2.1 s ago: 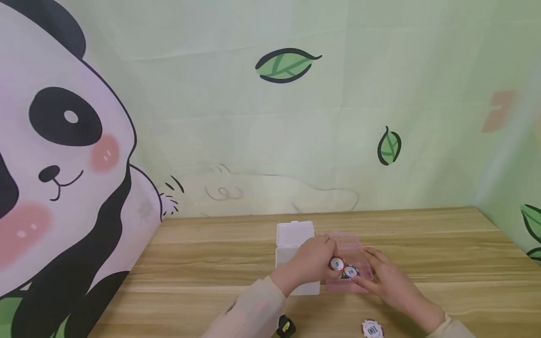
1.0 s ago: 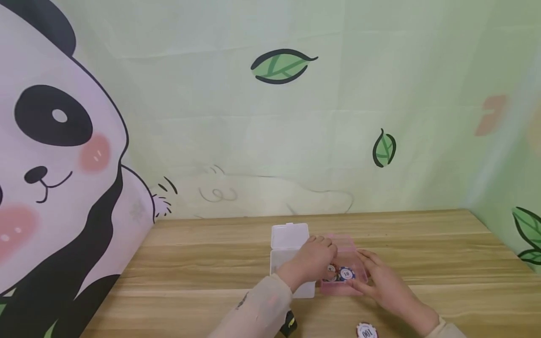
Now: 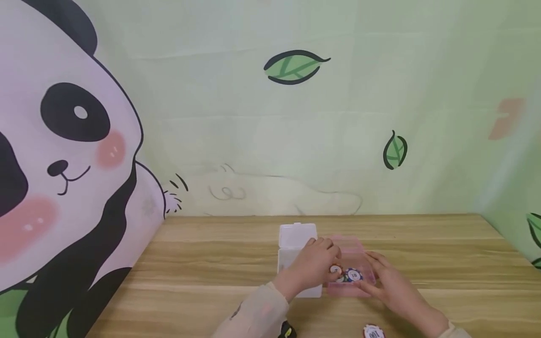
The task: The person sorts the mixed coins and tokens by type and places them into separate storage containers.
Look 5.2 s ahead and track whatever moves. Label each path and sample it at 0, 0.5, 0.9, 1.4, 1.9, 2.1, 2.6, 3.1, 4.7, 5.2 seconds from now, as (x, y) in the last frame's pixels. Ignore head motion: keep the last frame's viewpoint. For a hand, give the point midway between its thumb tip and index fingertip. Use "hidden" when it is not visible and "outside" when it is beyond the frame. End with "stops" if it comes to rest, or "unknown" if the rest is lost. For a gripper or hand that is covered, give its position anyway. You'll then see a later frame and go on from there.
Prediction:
left hand: (330, 257) (333, 263) (342, 278) (355, 299) (364, 317) (369, 326) (374, 334) (373, 334) stops

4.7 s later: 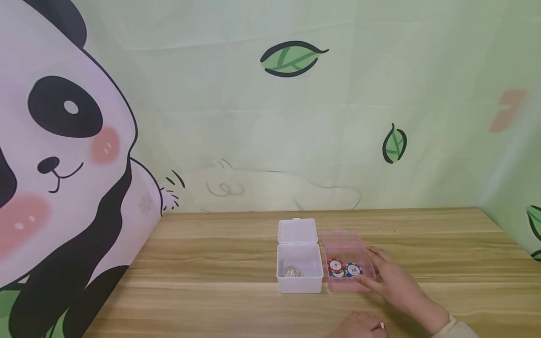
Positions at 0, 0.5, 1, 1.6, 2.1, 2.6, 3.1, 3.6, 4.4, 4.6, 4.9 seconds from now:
purple-edged 500 poker chip: hidden hidden (369, 333) (354, 312) (344, 287) (340, 268) (342, 262) (340, 267) stops
left hand: (373, 330) (370, 327) (357, 318) (344, 300) (334, 276) (332, 261) (332, 256) stops

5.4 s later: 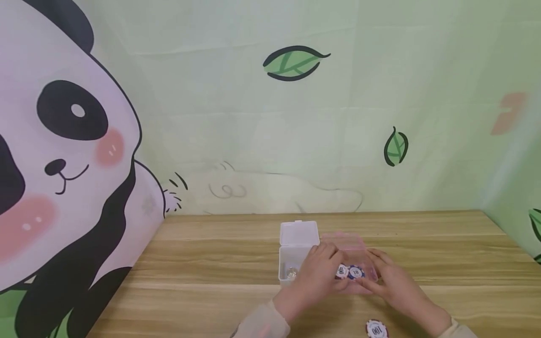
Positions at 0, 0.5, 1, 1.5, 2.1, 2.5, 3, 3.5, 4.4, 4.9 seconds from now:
white 100 poker chip: (376, 330) (376, 330) (376, 330) (376, 330) (377, 330) (377, 330) (376, 332) (376, 329) (359, 313) (349, 295)
left hand: (337, 262) (341, 276) (350, 295) (360, 310) (364, 317) (365, 318) (362, 319) (364, 319) (348, 300) (339, 284)

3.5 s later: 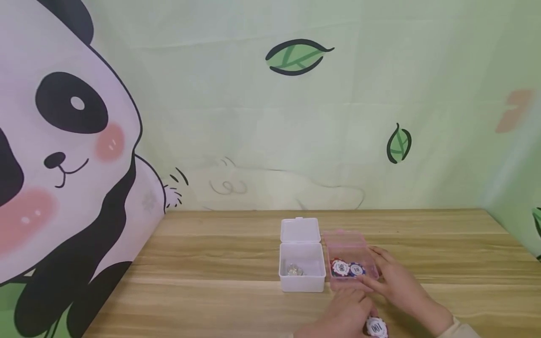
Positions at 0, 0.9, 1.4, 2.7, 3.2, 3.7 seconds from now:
white 100 poker chip: (376, 327) (359, 310) (350, 293) (341, 261) (340, 266) (340, 267)
left hand: (365, 316) (348, 297) (339, 282) (332, 255) stops

